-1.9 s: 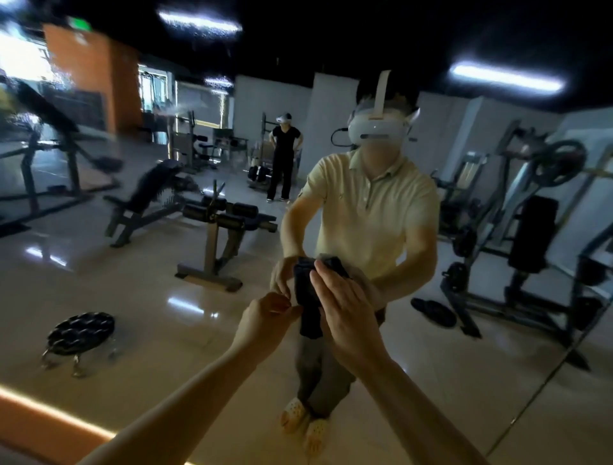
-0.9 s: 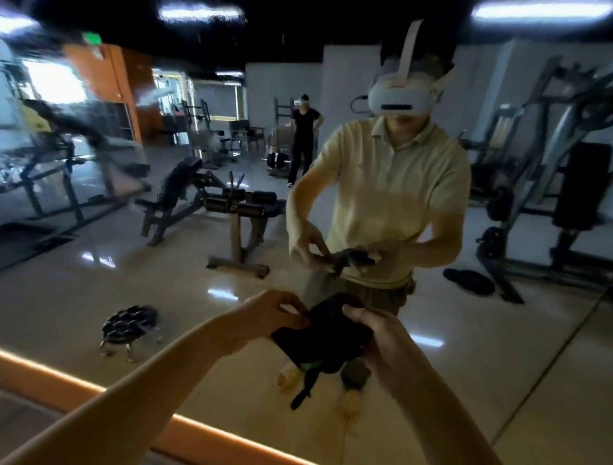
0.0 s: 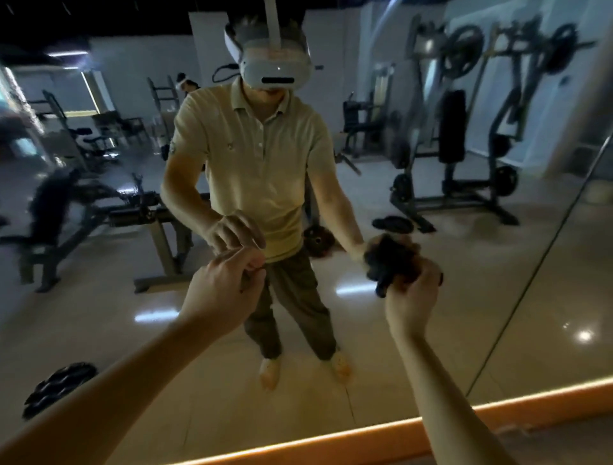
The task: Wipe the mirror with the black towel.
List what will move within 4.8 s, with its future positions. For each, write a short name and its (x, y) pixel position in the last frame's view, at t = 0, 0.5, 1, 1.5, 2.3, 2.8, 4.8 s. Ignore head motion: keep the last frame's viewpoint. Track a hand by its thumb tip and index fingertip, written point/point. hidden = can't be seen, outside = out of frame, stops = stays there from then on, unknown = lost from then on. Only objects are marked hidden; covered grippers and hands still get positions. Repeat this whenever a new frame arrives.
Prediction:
black towel: (397, 264) (388, 231) (326, 185) (300, 104) outside outside outside
left hand: (260, 268)/(264, 264) (254, 258)/(259, 253) (222, 176)/(228, 170) (224, 47)/(220, 1) (268, 21)/outside outside outside
right hand: (399, 270)/(403, 266) (388, 231)/(397, 220) (321, 184)/(321, 164) (279, 128)/(285, 64) outside outside outside

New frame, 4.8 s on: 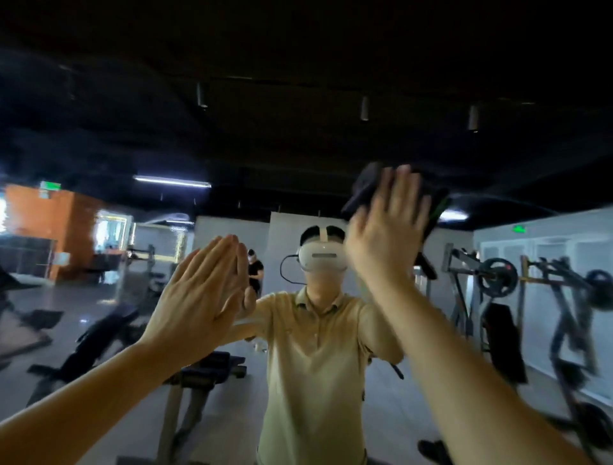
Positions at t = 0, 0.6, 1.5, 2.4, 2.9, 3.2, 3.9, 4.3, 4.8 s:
black towel: (396, 203) (379, 232) (224, 437) (358, 307) outside (397, 449) outside outside outside
left hand: (242, 288)/(234, 241) (232, 281)/(223, 239) (183, 354)/(180, 306) (212, 377)/(185, 326) (193, 456)/(178, 401) (216, 455)/(182, 402) outside/(177, 436) outside/(178, 436) outside/(168, 445)
right hand: (367, 209)/(395, 176) (352, 232)/(377, 197) outside/(180, 424) (339, 317)/(360, 279) outside/(238, 458) (391, 460)/(419, 428) outside outside outside

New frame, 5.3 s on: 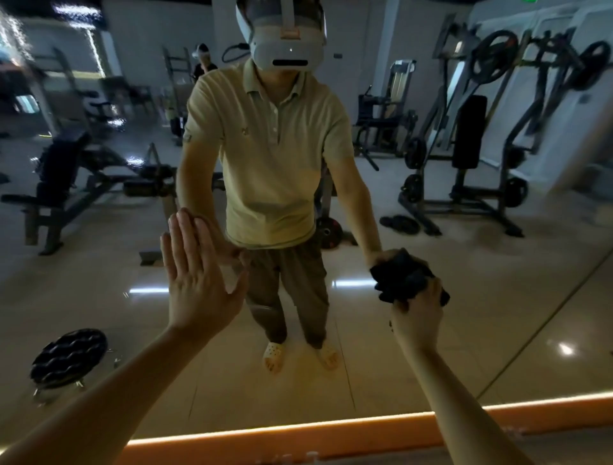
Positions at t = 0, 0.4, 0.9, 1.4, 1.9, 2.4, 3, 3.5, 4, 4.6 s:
black towel: (406, 280) (277, 276) (225, 297) (148, 152) outside outside outside outside outside outside
left hand: (245, 266)/(194, 221) (206, 277)/(191, 222) (146, 263)/(122, 200) (78, 217)/(43, 152) outside outside outside outside outside outside
right hand: (404, 295)/(406, 281) (265, 288)/(263, 279) (216, 319)/(214, 321) (144, 188)/(110, 135) outside outside outside outside outside outside

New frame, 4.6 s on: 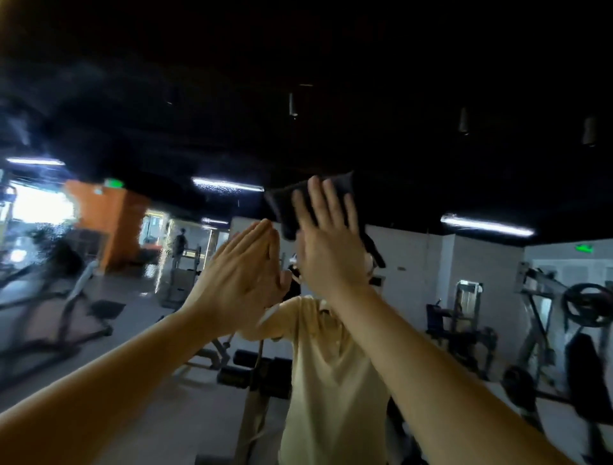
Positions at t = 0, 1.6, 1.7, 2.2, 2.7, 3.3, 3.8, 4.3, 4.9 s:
black towel: (316, 206) (289, 391) (339, 294) outside outside (246, 416) (337, 275) (542, 263) (509, 332)
left hand: (280, 262)/(276, 228) (232, 345)/(227, 292) (233, 350)/(225, 294) (207, 399)/(208, 342) (217, 409)/(205, 348) (204, 415)/(203, 351) (220, 356)/(230, 303) (304, 321)/(272, 260) (312, 324)/(270, 262)
right hand: (300, 230)/(302, 190) (273, 434)/(247, 399) (324, 315)/(316, 281) outside outside (228, 444)/(204, 408) (306, 292)/(319, 249) (505, 263)/(538, 244) (472, 337)/(500, 311)

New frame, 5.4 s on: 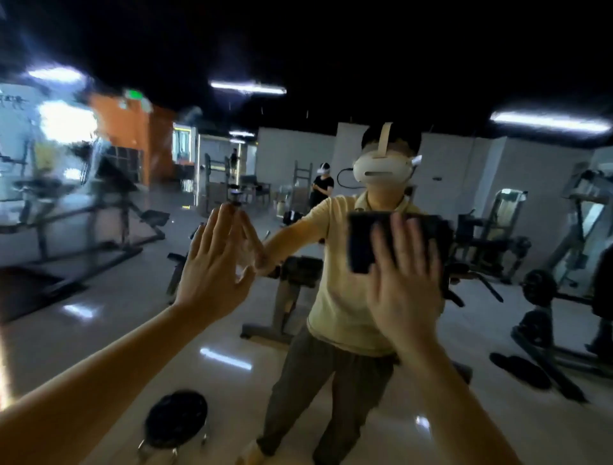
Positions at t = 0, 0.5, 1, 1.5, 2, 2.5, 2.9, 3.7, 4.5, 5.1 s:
black towel: (396, 245) (264, 325) (280, 340) (333, 400) (313, 340) (264, 220) (203, 186) (219, 72) (116, 49) (393, 58)
left hand: (250, 262)/(234, 212) (219, 287)/(211, 244) (228, 316)/(224, 273) (233, 337)/(233, 295) (189, 332)/(196, 288) (129, 267)/(128, 224) (135, 183)/(127, 142) (115, 128)/(100, 82) (58, 87)/(51, 50) (193, 98)/(162, 42)
right hand: (371, 264)/(382, 223) (251, 346)/(239, 312) (249, 345)/(275, 322) (311, 393)/(341, 396) (293, 325)/(328, 327) (239, 223)/(263, 195) (188, 200)/(194, 166) (195, 78)/(219, 39) (97, 69)/(101, 26) (354, 49)/(410, 26)

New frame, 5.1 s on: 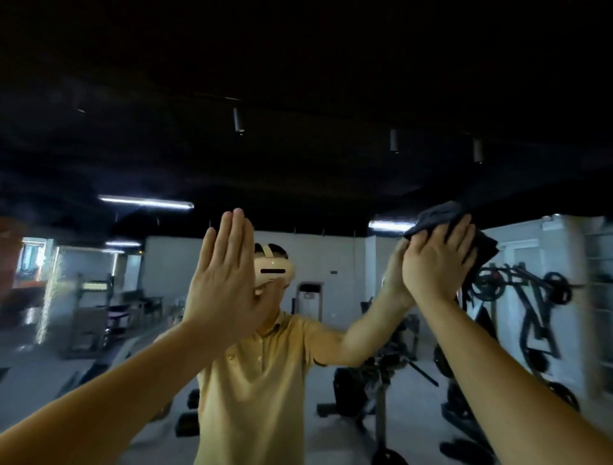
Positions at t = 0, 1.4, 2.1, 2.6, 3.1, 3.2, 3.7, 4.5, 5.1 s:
black towel: (452, 240) (121, 200) (37, 340) (167, 289) (175, 305) (101, 402) (116, 367) (189, 280) (60, 340)
left hand: (283, 274)/(244, 221) outside/(11, 235) outside (2, 372)/(18, 323) (16, 384)/(24, 333) (10, 386)/(23, 334) (19, 409)/(54, 388) (165, 271)/(162, 256) (73, 362)/(55, 311)
right hand: (424, 233)/(451, 218) (90, 222)/(103, 178) outside (147, 307)/(150, 262) (137, 325)/(160, 278) (61, 453)/(75, 387) (109, 353)/(125, 340) (202, 289)/(202, 294) (209, 356)/(215, 322)

